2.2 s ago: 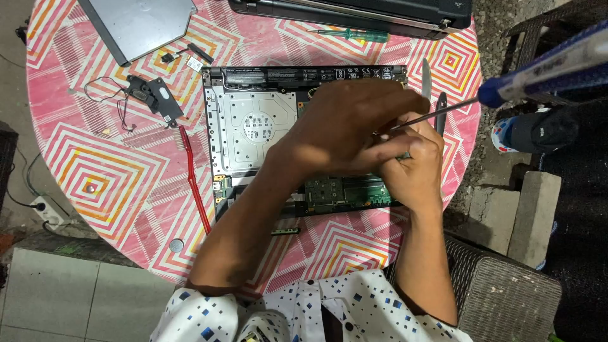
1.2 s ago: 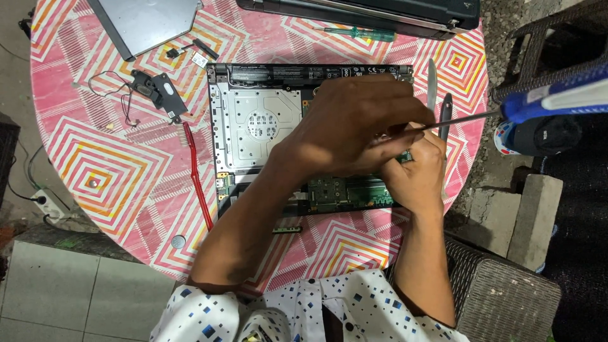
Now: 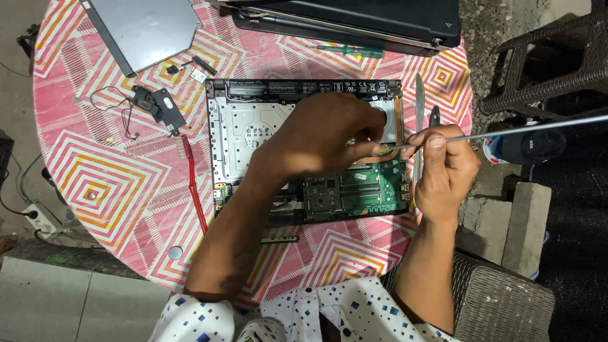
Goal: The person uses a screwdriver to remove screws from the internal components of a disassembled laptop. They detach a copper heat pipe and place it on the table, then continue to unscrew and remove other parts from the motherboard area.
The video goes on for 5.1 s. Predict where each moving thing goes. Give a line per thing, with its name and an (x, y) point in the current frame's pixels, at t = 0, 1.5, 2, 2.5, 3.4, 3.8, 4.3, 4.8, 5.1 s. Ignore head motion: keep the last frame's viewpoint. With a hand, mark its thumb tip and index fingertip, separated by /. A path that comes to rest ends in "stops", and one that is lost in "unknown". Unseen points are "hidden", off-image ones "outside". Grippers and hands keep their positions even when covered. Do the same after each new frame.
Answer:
long screwdriver with blue and white handle: (508, 132) (520, 135) (525, 139) (518, 156) (509, 131) (511, 136) (497, 126) (529, 146) (536, 150)
left hand: (376, 147)/(375, 144) (430, 148)/(439, 145) (430, 149)/(437, 144) (425, 159)/(425, 154) (417, 157)/(427, 129) (409, 153)/(411, 142) (403, 152)/(408, 147) (358, 154)/(375, 136) (368, 148)/(364, 153)
right hand: (438, 134)/(412, 144) (418, 151)/(410, 169) unknown

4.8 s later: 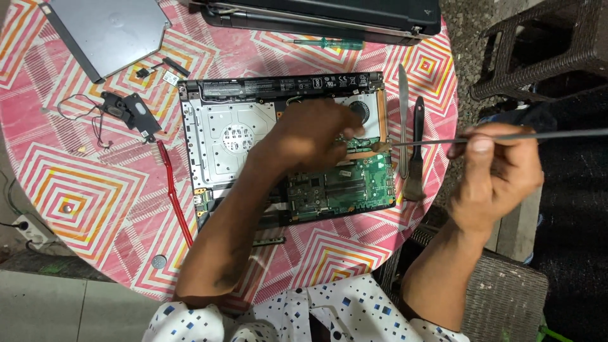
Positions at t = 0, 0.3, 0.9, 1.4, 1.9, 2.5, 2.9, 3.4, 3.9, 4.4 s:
long screwdriver with blue and white handle: (508, 137) (516, 140) (517, 137) (498, 131) (501, 156) (504, 154) (504, 152) (505, 153) (505, 152) (504, 134)
left hand: (340, 151)/(357, 131) (350, 144)/(347, 149) (380, 164)/(368, 151) (373, 158)/(368, 155) (395, 164)/(383, 167) (387, 162)/(379, 163) (384, 162)/(378, 161) (385, 162)/(378, 161) (386, 162)/(377, 160) (381, 158)/(368, 159)
right hand: (483, 135)/(474, 134) (500, 139)/(488, 138) (492, 133)/(482, 140) (452, 144)/(450, 136) (575, 156)/(548, 144) (549, 157)/(554, 158) (544, 152)/(558, 158) (544, 156)/(559, 161) (587, 157)/(559, 136) unknown

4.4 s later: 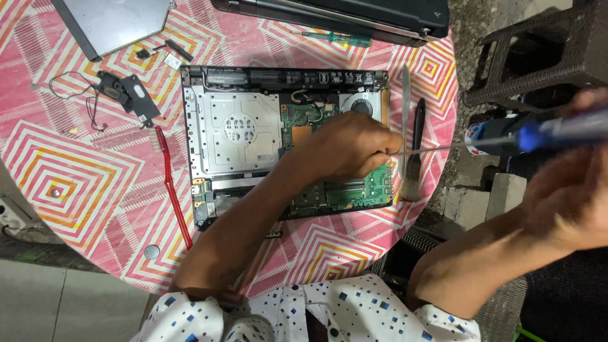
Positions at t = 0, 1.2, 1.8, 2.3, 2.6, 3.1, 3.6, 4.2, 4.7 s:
long screwdriver with blue and white handle: (508, 141) (520, 143) (514, 138) (507, 133) (520, 147) (519, 162) (513, 155) (495, 142) (492, 140)
left hand: (385, 158)/(373, 158) (399, 158)/(401, 155) (397, 160)/(406, 147) (397, 164)/(399, 140) (363, 144)/(369, 143) (348, 141)/(340, 152) (397, 147)/(369, 152) (367, 163)/(359, 164) (362, 161)/(352, 164)

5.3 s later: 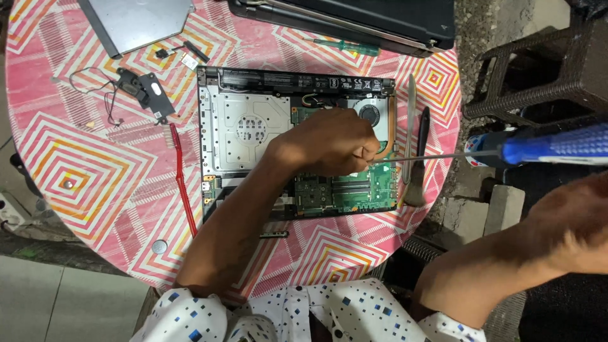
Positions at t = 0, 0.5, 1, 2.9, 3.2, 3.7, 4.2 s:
long screwdriver with blue and white handle: (499, 153) (480, 136) (473, 153) (464, 144) (456, 123) (466, 158) (467, 163)
left hand: (363, 165)/(352, 165) (353, 164)/(342, 156) (350, 165)/(343, 159) (365, 159)/(344, 158) (372, 172)/(358, 162) (370, 181)/(365, 162) (366, 168)/(363, 161)

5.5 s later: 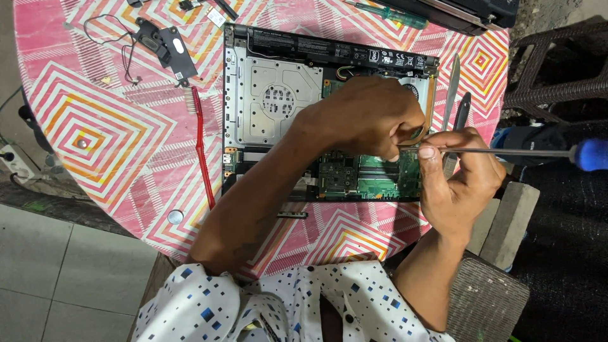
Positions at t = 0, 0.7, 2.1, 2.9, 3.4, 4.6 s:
long screwdriver with blue and white handle: (523, 152) (552, 154) (567, 167) (546, 187) (501, 192) (524, 189)
left hand: (385, 154)/(384, 137) (368, 154)/(366, 137) (399, 104)/(408, 101) (360, 149)/(363, 134) (356, 129)/(343, 99) (331, 113)/(331, 103)
right hand: (429, 144)/(428, 147) (512, 149)/(490, 148) (542, 158)/(514, 163) (498, 195)/(467, 195) (497, 192)/(467, 196) (488, 189)/(461, 194)

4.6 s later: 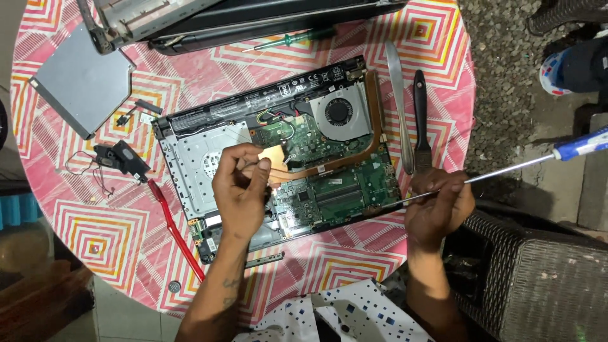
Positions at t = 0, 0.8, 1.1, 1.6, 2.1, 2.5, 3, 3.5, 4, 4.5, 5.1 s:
long screwdriver with blue and white handle: (508, 169) (460, 180) (467, 176) (461, 180) (456, 180) (478, 168) (510, 162) (519, 160) (508, 157) (488, 161) (503, 153)
copper heat pipe: (333, 166) (65, 169) outside (17, 111) (27, 109) (40, 99) (30, 95) (47, 111) stops
left hand: (259, 161)/(256, 152) (9, 232)/outside outside (67, 162)/(69, 156) (78, 162)/(50, 152) (99, 147)/(39, 135) (68, 155)/(55, 144) (183, 148)/(183, 145) (354, 148)/(352, 145) (353, 138)/(347, 146) (354, 140)/(353, 136)
right hand: (462, 181)/(437, 191) (458, 181)/(436, 190) (455, 178)/(435, 188) (453, 181)/(436, 189) (464, 176)/(446, 185) (450, 180)/(435, 189) (458, 181)/(435, 187) (461, 179)/(436, 188) (463, 175)/(435, 183) (463, 177)/(435, 185) (457, 177)/(432, 185)

